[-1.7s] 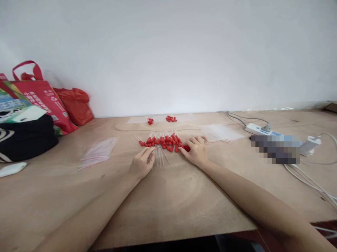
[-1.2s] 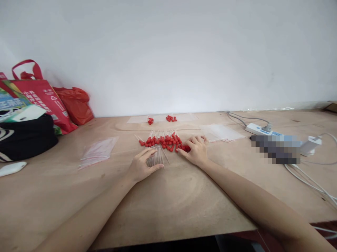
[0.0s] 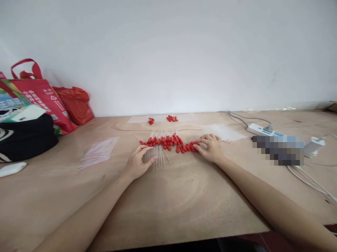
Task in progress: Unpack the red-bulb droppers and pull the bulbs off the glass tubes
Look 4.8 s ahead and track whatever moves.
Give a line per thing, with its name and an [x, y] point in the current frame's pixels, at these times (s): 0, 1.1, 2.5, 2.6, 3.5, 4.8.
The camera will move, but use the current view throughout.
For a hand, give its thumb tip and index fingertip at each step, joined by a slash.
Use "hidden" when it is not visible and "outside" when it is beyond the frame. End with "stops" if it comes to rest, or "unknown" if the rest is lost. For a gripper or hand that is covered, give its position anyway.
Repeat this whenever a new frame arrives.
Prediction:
red dropper bulb: hidden hidden [177, 165] [177, 166] [193, 146] hidden
glass dropper tube: hidden hidden [171, 166] [171, 166] [152, 153] hidden
left hand: [155, 156]/[154, 149] [152, 154]/[152, 148] [170, 164]/[170, 166] [170, 165]/[169, 167] [149, 153]/[153, 149] [157, 178]/[161, 151]
right hand: [196, 145]/[195, 143] [177, 131]/[178, 130] [178, 166]/[177, 163] [178, 166]/[178, 164] [195, 149]/[190, 145] [201, 141]/[200, 146]

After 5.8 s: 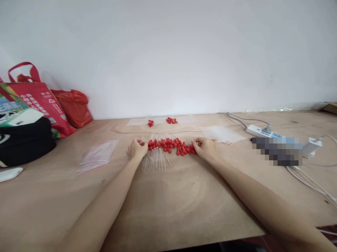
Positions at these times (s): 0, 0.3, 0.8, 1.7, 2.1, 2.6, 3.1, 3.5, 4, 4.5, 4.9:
red dropper bulb: hidden hidden [128, 147] [169, 160] [168, 159] [171, 157] [165, 166] [165, 171] [165, 171] [125, 153] [141, 152]
glass dropper tube: [141, 139] [144, 138] [131, 135] [179, 162] [178, 161] [181, 158] [173, 166] [174, 171] [175, 171] [189, 158] [174, 155]
left hand: [147, 141]/[142, 141] [145, 142]/[141, 141] [131, 142]/[127, 139] [127, 177]/[127, 171] [131, 162]/[126, 164] [143, 153]/[143, 155] [164, 167]/[165, 167] [161, 170]/[162, 173] [159, 170]/[160, 173] [130, 156]/[126, 156] [146, 156]/[143, 155]
right hand: [194, 141]/[194, 145] [193, 142]/[193, 146] [192, 146]/[191, 148] [185, 165]/[182, 162] [184, 164]/[181, 163] [187, 161]/[183, 160] [178, 167]/[177, 166] [179, 171]/[180, 172] [183, 171]/[183, 173] [195, 160]/[193, 159] [179, 158]/[177, 158]

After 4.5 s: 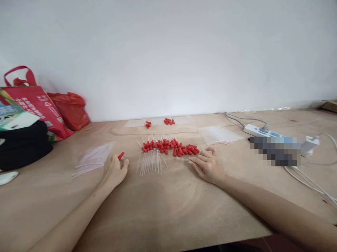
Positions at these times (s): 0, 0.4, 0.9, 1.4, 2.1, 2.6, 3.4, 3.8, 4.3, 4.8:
red dropper bulb: [121, 156] [136, 154] [137, 155] [130, 157] hidden hidden hidden hidden [134, 159] [134, 159]
glass dropper tube: [184, 160] [169, 157] [166, 161] hidden hidden hidden hidden hidden hidden hidden
red dropper bulb: hidden hidden hidden hidden hidden [131, 147] [158, 168] [157, 171] [125, 152] [125, 158]
glass dropper tube: hidden hidden hidden hidden [140, 140] [137, 135] [164, 167] [164, 170] [168, 156] [160, 157]
left hand: [126, 158]/[122, 158] [142, 158]/[139, 157] [144, 159]/[139, 160] [133, 157]/[131, 156] [142, 146]/[140, 151] [134, 143]/[135, 146] [157, 169]/[160, 166] [154, 170]/[156, 173] [129, 153]/[130, 150] [134, 155]/[129, 158]
right hand: [191, 162]/[189, 160] [174, 160]/[173, 160] [170, 160]/[171, 161] [168, 189]/[162, 169] [154, 176]/[157, 164] [160, 164]/[162, 160] [167, 169]/[167, 168] [168, 170]/[170, 171] [175, 161]/[172, 158] [163, 159]/[163, 160]

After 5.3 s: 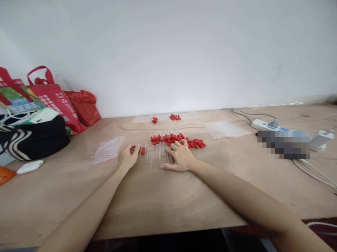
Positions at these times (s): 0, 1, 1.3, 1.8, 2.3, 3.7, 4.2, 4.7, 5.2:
red dropper bulb: hidden hidden hidden hidden [161, 137] [155, 158] [132, 147] [132, 149] [136, 150]
glass dropper tube: hidden hidden hidden hidden hidden [184, 154] [175, 145] [172, 151] hidden
left hand: [140, 145]/[139, 149] [169, 139]/[165, 139] [168, 137]/[165, 141] [169, 139]/[164, 141] [162, 142]/[160, 145] [157, 160]/[161, 161] [136, 148]/[134, 146] [137, 146]/[136, 146] [172, 143]/[167, 143]
right hand: [162, 169]/[166, 150] [166, 160]/[168, 149] [174, 155]/[176, 149] [180, 151]/[181, 148] [180, 150]/[181, 149] [188, 157]/[187, 157] [179, 146]/[176, 144] [167, 159]/[171, 149] [187, 155]/[187, 154]

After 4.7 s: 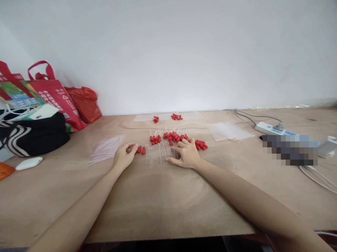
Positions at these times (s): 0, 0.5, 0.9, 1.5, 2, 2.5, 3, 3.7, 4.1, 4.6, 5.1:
red dropper bulb: hidden hidden [166, 144] [170, 161] [171, 161] [159, 156] [134, 142] hidden hidden hidden hidden
glass dropper tube: hidden hidden hidden [177, 159] [177, 161] [183, 155] [177, 148] hidden hidden hidden hidden
red dropper bulb: hidden hidden hidden hidden hidden hidden hidden hidden [147, 139] [166, 156] [167, 160]
left hand: [137, 145]/[136, 145] [173, 144]/[168, 143] [169, 143]/[167, 145] [164, 163]/[165, 162] [170, 161]/[170, 162] [160, 157]/[162, 158] [134, 142]/[133, 140] [153, 137]/[148, 140] [149, 140]/[148, 141] [168, 159]/[168, 152] [165, 160]/[166, 163]
right hand: [168, 160]/[172, 150] [188, 157]/[189, 155] [188, 153]/[187, 152] [178, 160]/[174, 154] [180, 161]/[179, 161] [188, 155]/[186, 155] [181, 149]/[180, 151] [181, 147]/[181, 149] [181, 147]/[181, 140] [175, 157]/[173, 154] [176, 159]/[176, 160]

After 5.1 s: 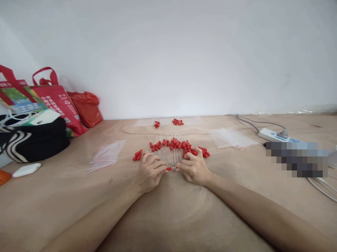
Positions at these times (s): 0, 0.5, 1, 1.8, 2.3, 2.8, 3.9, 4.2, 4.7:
red dropper bulb: [168, 169] [168, 170] [137, 146] hidden hidden hidden hidden hidden hidden
glass dropper tube: [174, 169] [175, 170] [181, 150] hidden hidden hidden hidden hidden hidden
red dropper bulb: hidden hidden hidden hidden hidden [170, 164] [140, 147] [136, 151] hidden
glass dropper tube: hidden hidden hidden hidden hidden [176, 165] [182, 151] [180, 157] hidden
left hand: [167, 169]/[167, 171] [166, 170]/[167, 173] [137, 149]/[139, 145] [147, 144]/[143, 147] unknown
right hand: [178, 168]/[178, 168] [179, 168]/[178, 169] [187, 155]/[184, 153] [177, 162]/[180, 154] [190, 154]/[188, 150] [179, 166]/[176, 163] [188, 153]/[185, 153] [182, 156]/[182, 156] [185, 152]/[185, 153]

